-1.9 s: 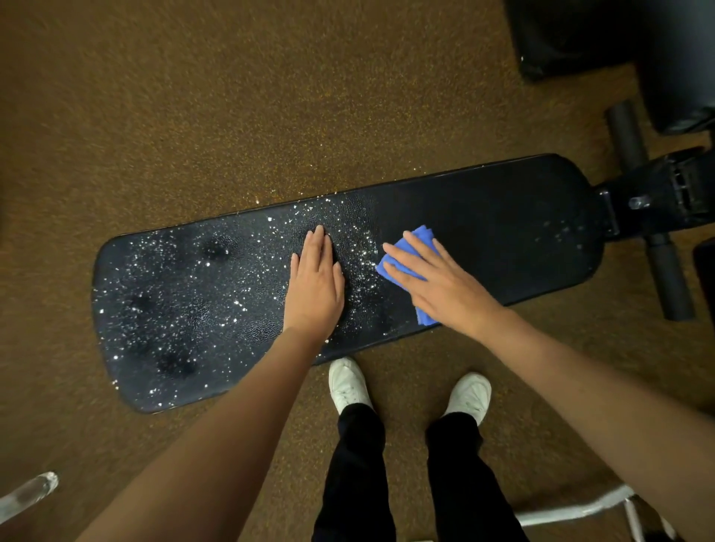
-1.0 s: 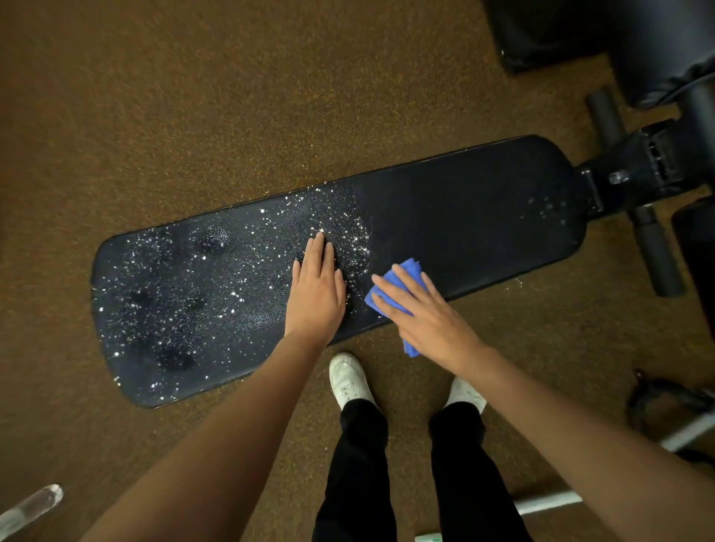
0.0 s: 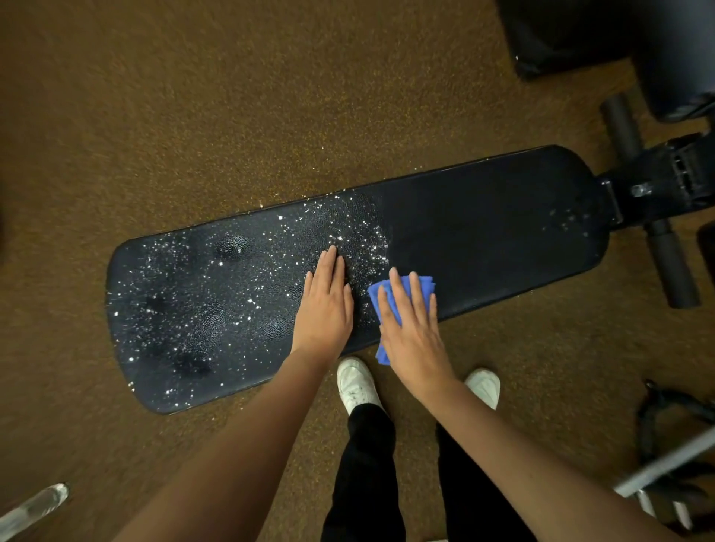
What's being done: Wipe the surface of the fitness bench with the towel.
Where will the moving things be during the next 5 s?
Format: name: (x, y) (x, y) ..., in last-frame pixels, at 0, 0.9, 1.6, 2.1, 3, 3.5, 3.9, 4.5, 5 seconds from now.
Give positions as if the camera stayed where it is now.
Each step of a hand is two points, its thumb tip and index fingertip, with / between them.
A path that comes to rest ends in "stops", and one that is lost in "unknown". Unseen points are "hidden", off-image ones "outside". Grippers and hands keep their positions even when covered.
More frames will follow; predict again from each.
blue folded towel: (401, 313) (394, 254) (359, 203) (322, 211) (350, 233) (353, 258) (351, 264) (370, 306) (367, 306)
left hand: (348, 282)/(338, 258) (422, 258)/(411, 225) (379, 197)/(368, 176) (340, 201)/(329, 187) (369, 239)/(372, 209) (369, 274)/(384, 245) (368, 283)/(383, 252) (385, 322)/(401, 291) (384, 315)/(383, 281)
right hand: (388, 331)/(384, 291) (452, 269)/(460, 224) (428, 274)/(432, 235) (407, 274)/(413, 236) (399, 275)/(407, 233) (413, 285)/(422, 238) (412, 280)/(424, 239) (419, 280)/(426, 236) (422, 283)/(425, 241)

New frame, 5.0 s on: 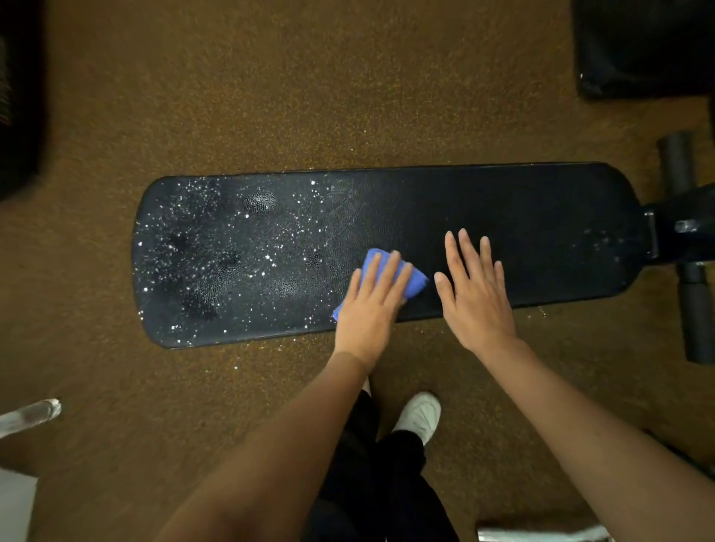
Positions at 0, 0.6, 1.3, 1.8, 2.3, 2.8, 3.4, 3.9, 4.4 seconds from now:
blue folded towel: (379, 286) (379, 299) (360, 308) (371, 289) (372, 243) (408, 210) (378, 192) (370, 188) (352, 187)
left hand: (394, 298)/(400, 265) (392, 309)/(386, 270) (376, 307)/(363, 276) (391, 286)/(378, 257) (392, 237)/(377, 209) (424, 217)/(432, 185) (392, 193)/(395, 167) (383, 191)/(386, 163) (359, 183)/(360, 152)
right hand: (438, 273)/(451, 233) (439, 279)/(447, 236) (423, 288)/(429, 247) (420, 289)/(426, 249) (423, 289)/(429, 249) (424, 289)/(431, 250) (424, 283)/(433, 245) stops

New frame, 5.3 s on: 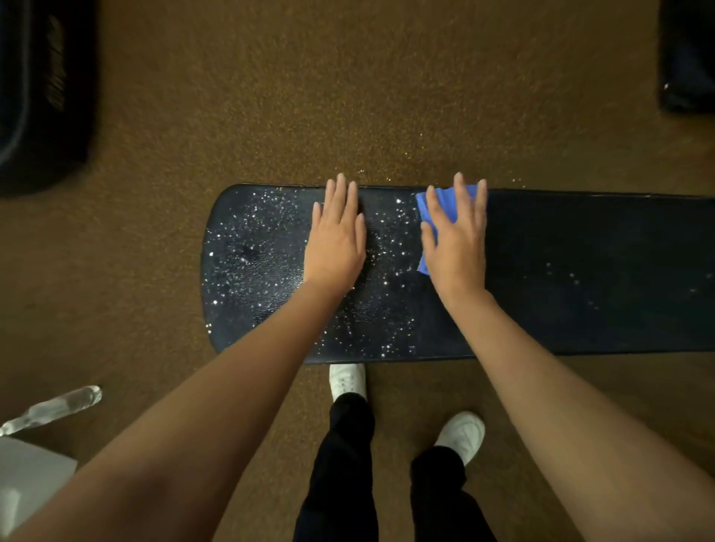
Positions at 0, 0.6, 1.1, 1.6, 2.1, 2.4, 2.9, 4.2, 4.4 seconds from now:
blue folded towel: (449, 224) (418, 213) (426, 227) (428, 215) (437, 215) (453, 222) (449, 224) (433, 290) (451, 293)
left hand: (356, 213)/(347, 180) (363, 230)/(360, 203) (359, 233)/(357, 204) (350, 245)/(345, 215) (362, 254)/(354, 222) (357, 257)/(352, 224) (357, 258)/(351, 226) (361, 276)/(355, 243) (361, 276)/(355, 243)
right hand: (427, 228)/(432, 193) (400, 213)/(399, 194) (415, 234)/(407, 211) (414, 218)/(415, 196) (418, 216)/(418, 196) (438, 228)/(432, 207) (434, 225)/(431, 201) (428, 323)/(409, 275) (446, 305)/(427, 278)

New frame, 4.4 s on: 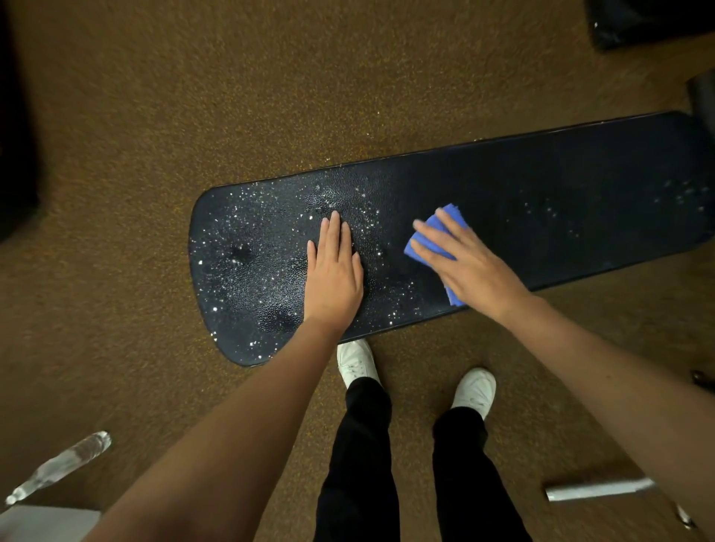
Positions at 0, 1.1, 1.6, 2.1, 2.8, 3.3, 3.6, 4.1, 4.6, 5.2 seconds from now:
blue folded towel: (442, 250) (422, 297) (411, 304) (412, 308) (416, 299) (412, 308) (378, 318) (414, 275) (411, 251) (391, 263)
left hand: (354, 252)/(341, 222) (350, 270)/(345, 241) (342, 275)/(342, 240) (342, 276)/(339, 239) (328, 260)/(321, 226) (329, 263)/(322, 229) (328, 260)/(323, 223) (334, 257)/(327, 222) (329, 249)/(320, 213) (327, 251)/(321, 214)
right hand: (439, 263)/(417, 240) (411, 315)/(404, 272) (403, 323)/(395, 279) (409, 328)/(391, 289) (413, 332)/(397, 280) (406, 328)/(396, 282) (373, 328)/(361, 293) (405, 293)/(398, 248) (398, 269)/(394, 224) (389, 285)/(371, 243)

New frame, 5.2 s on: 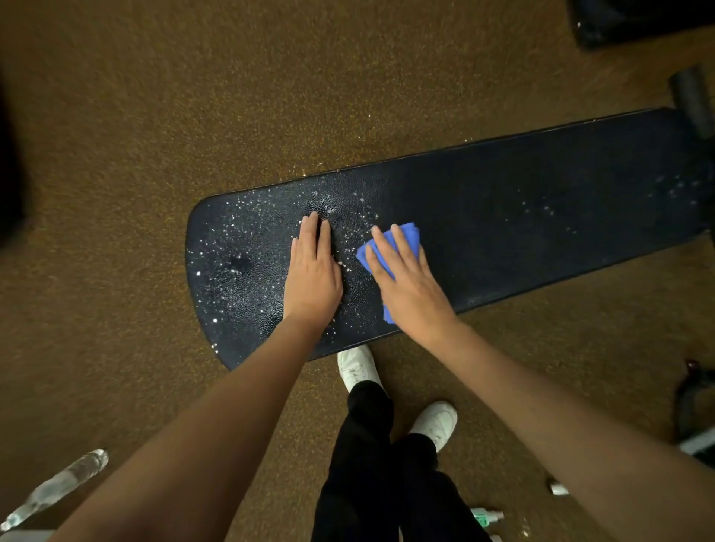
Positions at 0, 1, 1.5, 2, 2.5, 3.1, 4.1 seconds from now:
blue folded towel: (392, 267) (392, 249) (396, 235) (412, 203) (412, 186) (367, 197) (344, 181)
left hand: (327, 257)/(320, 221) (322, 249)/(317, 212) (323, 245)/(316, 206) (323, 247)/(319, 209) (325, 244)/(317, 206) (362, 207)/(349, 179) (358, 171)/(352, 152)
right hand: (391, 289)/(372, 247) (388, 270)/(376, 224) (393, 260)/(381, 212) (403, 216)/(393, 173) (403, 203)/(392, 163) (426, 203)/(416, 163) (423, 223)/(434, 183)

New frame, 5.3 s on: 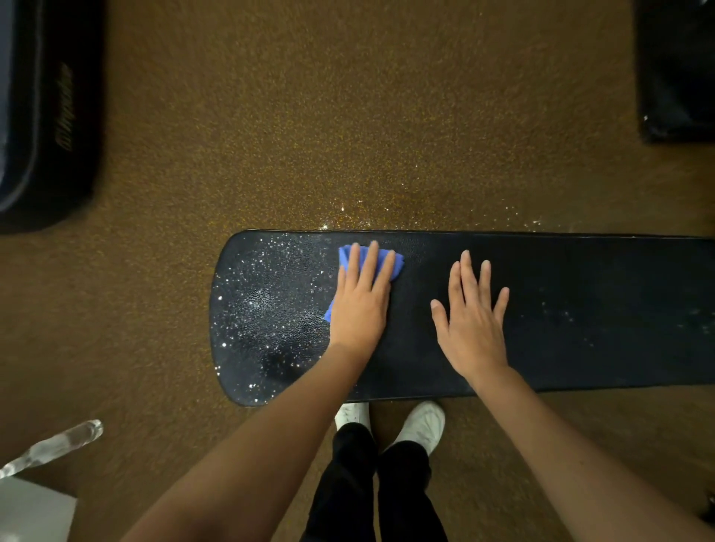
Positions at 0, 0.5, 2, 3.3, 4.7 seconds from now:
blue folded towel: (362, 280) (347, 283) (352, 337) (352, 349) (336, 284)
left hand: (383, 284)/(386, 256) (362, 293)/(373, 261) (370, 347)/(385, 317) (368, 350)/(368, 316) (348, 279)/(347, 250)
right hand: (434, 300)/(457, 262) (435, 301)/(456, 262) (421, 342)/(433, 299) stops

